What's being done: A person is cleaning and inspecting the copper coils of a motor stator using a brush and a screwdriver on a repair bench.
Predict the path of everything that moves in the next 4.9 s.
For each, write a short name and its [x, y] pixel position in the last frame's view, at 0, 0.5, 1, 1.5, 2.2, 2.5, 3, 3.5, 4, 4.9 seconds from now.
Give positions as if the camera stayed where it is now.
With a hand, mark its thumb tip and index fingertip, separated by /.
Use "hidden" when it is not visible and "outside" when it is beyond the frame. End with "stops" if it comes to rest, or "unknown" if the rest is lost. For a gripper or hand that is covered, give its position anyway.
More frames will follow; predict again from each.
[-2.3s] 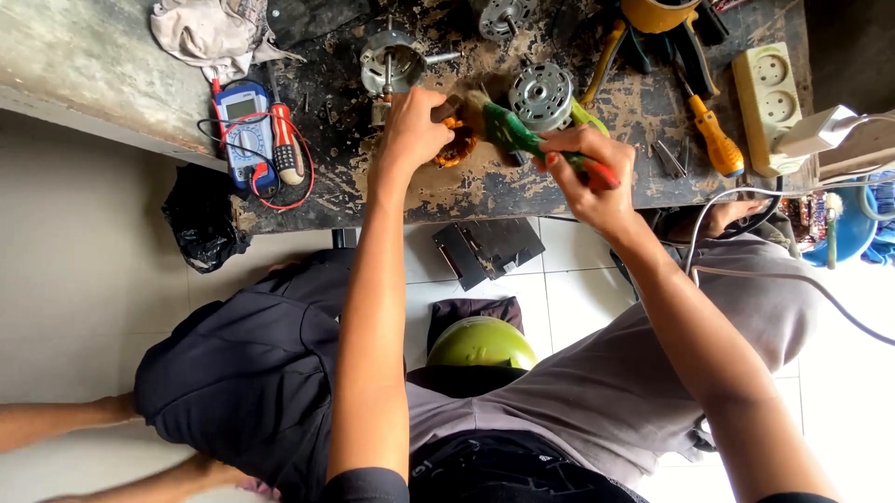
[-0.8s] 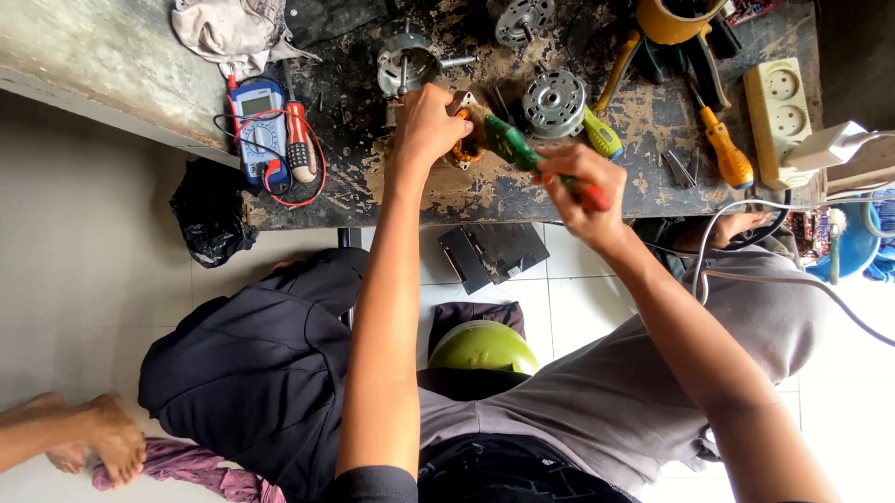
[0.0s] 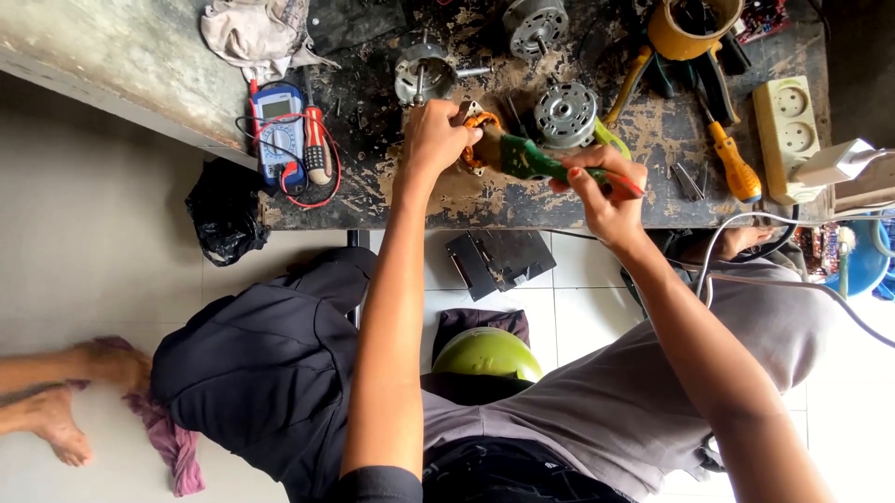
green paintbrush with red handle tip: [545, 165] [562, 175] [577, 157] [574, 151] [581, 159] [592, 150] [567, 160] [603, 140] [606, 142] [582, 157]
motor stator with copper coils: [475, 137] [475, 133] [478, 145] [477, 148] [479, 152] [480, 149] [485, 157] [490, 158] [497, 158] [495, 152]
left hand: [479, 142]/[468, 136] [473, 132]/[458, 137] [465, 143]/[459, 161] [485, 171]/[457, 128] [471, 185]/[461, 140] [498, 171]/[462, 132] [475, 179]/[485, 128] [480, 189]/[487, 132] [482, 170]/[503, 134] [508, 176]/[479, 125]
right hand: [567, 166]/[558, 165] [574, 176]/[566, 174] [604, 154]/[593, 151] [593, 155]/[585, 150] [613, 159]/[597, 155] [623, 151]/[615, 148] [581, 163]/[577, 158] [632, 140]/[623, 138] [644, 134]/[638, 132] [592, 155]/[588, 152]

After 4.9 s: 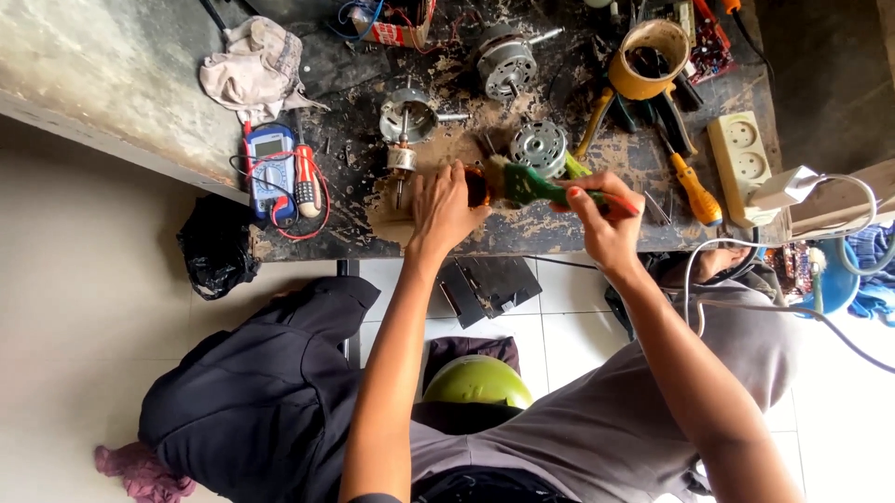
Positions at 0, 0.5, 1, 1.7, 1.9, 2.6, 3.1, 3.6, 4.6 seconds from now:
green paintbrush with red handle tip: [551, 191] [546, 195] [546, 180] [549, 200] [542, 203] [548, 196] [529, 218] [540, 209] [522, 180]
motor stator with copper coils: [474, 187] [469, 187] [470, 186] [467, 189] [466, 192] [466, 193] [462, 194] [464, 194] [454, 185]
left hand: [487, 210]/[458, 164] [470, 207]/[461, 163] [471, 209]/[463, 170] [454, 201]/[463, 173] [452, 204]/[461, 173] [466, 225]/[443, 161] [479, 223]/[429, 171] [474, 227]/[430, 176] [460, 212]/[443, 167]
right hand: [560, 189]/[556, 186] [563, 192]/[558, 189] [562, 188]/[557, 186] [569, 199]/[566, 196] [566, 198]/[563, 200] [572, 193]/[570, 199] [550, 217]/[549, 219] [563, 213]/[562, 213] [539, 201]/[538, 194]

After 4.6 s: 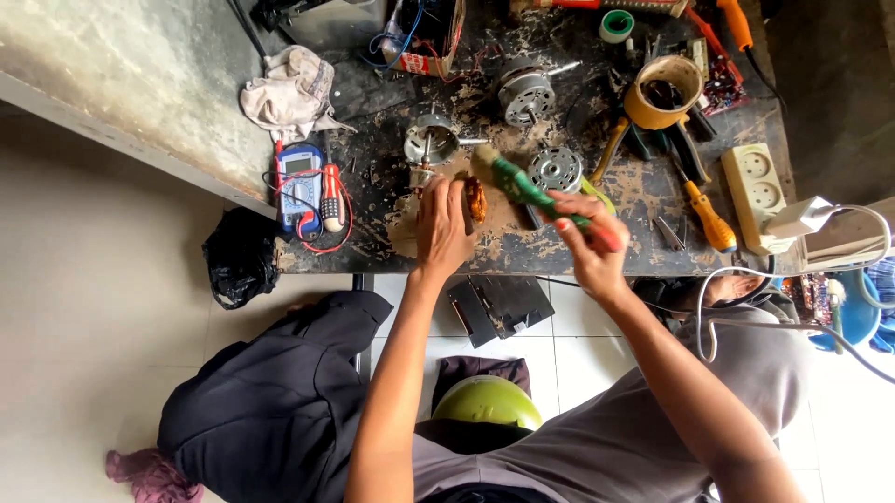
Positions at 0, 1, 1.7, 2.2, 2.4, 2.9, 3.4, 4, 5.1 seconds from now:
green paintbrush with red handle tip: [538, 197] [550, 210] [553, 217] [568, 219] [569, 214] [552, 211] [541, 251] [570, 211] [576, 202]
motor stator with copper coils: [471, 201] [470, 223] [468, 223] [470, 224] [469, 223] [474, 202] [469, 209] [477, 203] [483, 201]
left hand: [475, 228]/[461, 183] [493, 243]/[461, 185] [461, 238]/[468, 200] [466, 241]/[475, 199] [469, 234]/[461, 202] [471, 230]/[478, 209] [469, 231]/[458, 192] [478, 224]/[473, 170] [487, 223]/[485, 166]
right hand: [554, 218]/[554, 211] [579, 215]/[573, 212] [576, 227]/[572, 228] [584, 219]/[582, 220] [587, 215]/[584, 215] [564, 227]/[565, 226] [563, 250]/[558, 248] [602, 207]/[597, 206] [594, 207]/[591, 203]

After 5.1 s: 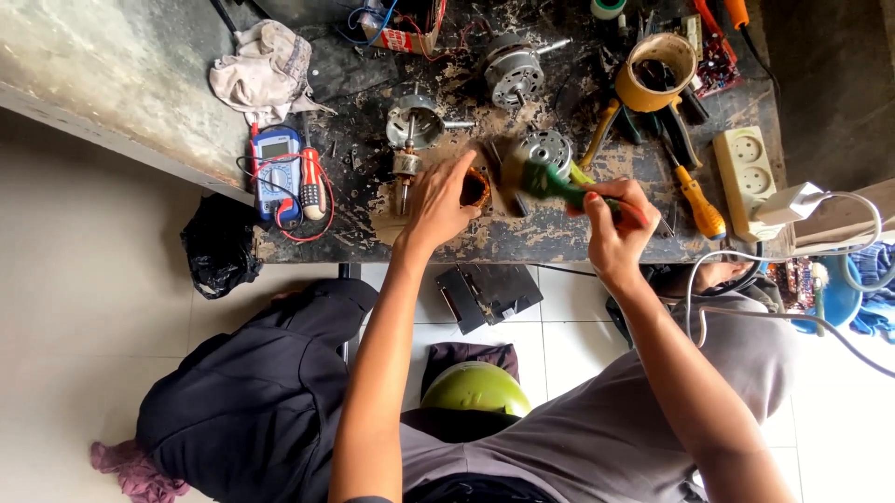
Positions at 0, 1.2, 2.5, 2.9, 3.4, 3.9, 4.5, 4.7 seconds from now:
green paintbrush with red handle tip: [566, 190] [580, 180] [581, 184] [554, 202] [550, 194] [524, 202] [509, 203] [530, 192]
left hand: [476, 211]/[473, 152] [477, 209]/[484, 159] [485, 196]/[462, 149] [483, 221]/[445, 160] [477, 220]/[438, 162] [480, 219]/[443, 167] stops
right hand: [584, 196]/[582, 191] [596, 187]/[593, 187] [597, 194]/[596, 191] [573, 205]/[567, 201] [566, 215]/[566, 209] [535, 210]/[535, 209] [527, 223]/[530, 223] [547, 219]/[548, 220]

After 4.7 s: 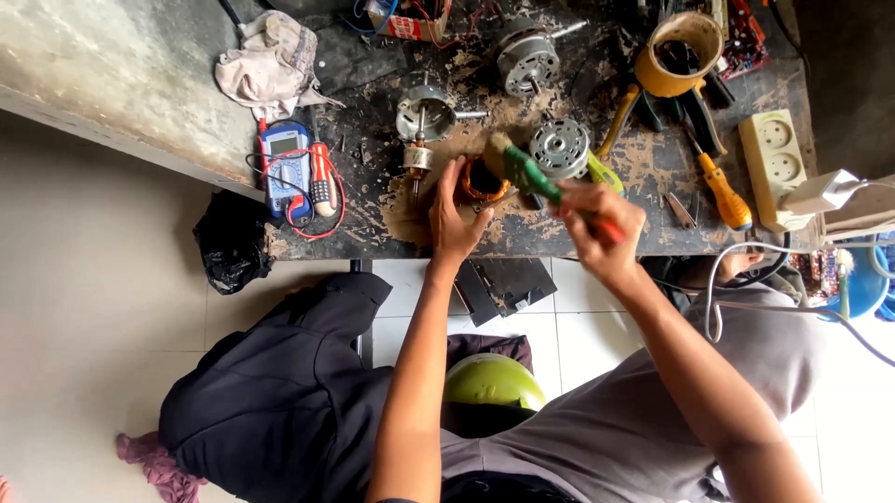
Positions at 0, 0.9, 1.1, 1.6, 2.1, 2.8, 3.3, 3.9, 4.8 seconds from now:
green paintbrush with red handle tip: [544, 184] [593, 184] [557, 224] [556, 224] [599, 181] [582, 172] [567, 171] [551, 187] [559, 196]
motor stator with copper coils: [484, 179] [487, 178] [487, 177] [485, 177] [482, 170] [480, 171] [470, 166] [479, 180] [470, 180]
left hand: [491, 211]/[456, 159] [491, 212]/[455, 161] [487, 209]/[455, 161] [493, 206]/[456, 161] [490, 195]/[441, 167] [490, 193]/[448, 169] [468, 192]/[448, 156] [474, 180]/[464, 166] [472, 194]/[461, 229]
right hand: [562, 211]/[562, 213] [610, 201]/[608, 200] [580, 231]/[580, 230] [582, 231]/[579, 230] [628, 185]/[627, 182] [597, 196]/[593, 201] [584, 201]/[580, 202] [567, 209]/[570, 210] [579, 198]/[576, 196]

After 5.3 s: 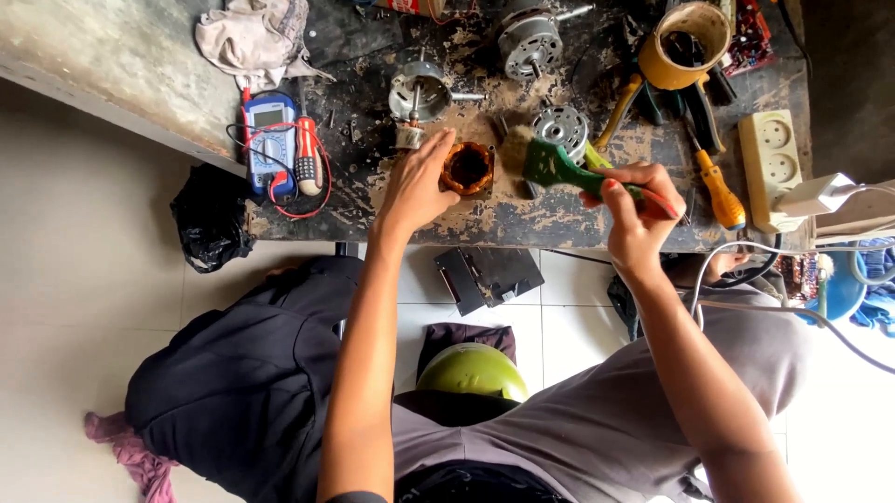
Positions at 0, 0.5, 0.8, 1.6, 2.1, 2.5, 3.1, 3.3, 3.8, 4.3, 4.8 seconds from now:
green paintbrush with red handle tip: [576, 176] [565, 182] [560, 186] [560, 202] [557, 201] [577, 162] [562, 183] [557, 186] [486, 233] [542, 198] [563, 179]
left hand: [453, 198]/[452, 133] [485, 188]/[450, 158] [468, 194]/[462, 143] [461, 195]/[472, 153] [459, 179]/[452, 150] [460, 181]/[455, 159] [461, 174]/[454, 154] [459, 172]/[456, 156] [435, 156]/[438, 169] [445, 160]/[450, 173] [441, 160]/[448, 172]
right hand: [605, 182]/[601, 178] [597, 185]/[591, 183] [602, 183]/[600, 183] [596, 187]/[591, 185] [599, 185]/[597, 185] [620, 164]/[621, 164] [591, 185]/[592, 189] [596, 186]/[596, 190] [503, 269]/[498, 268] [580, 214]/[569, 214] [598, 181]/[597, 183]

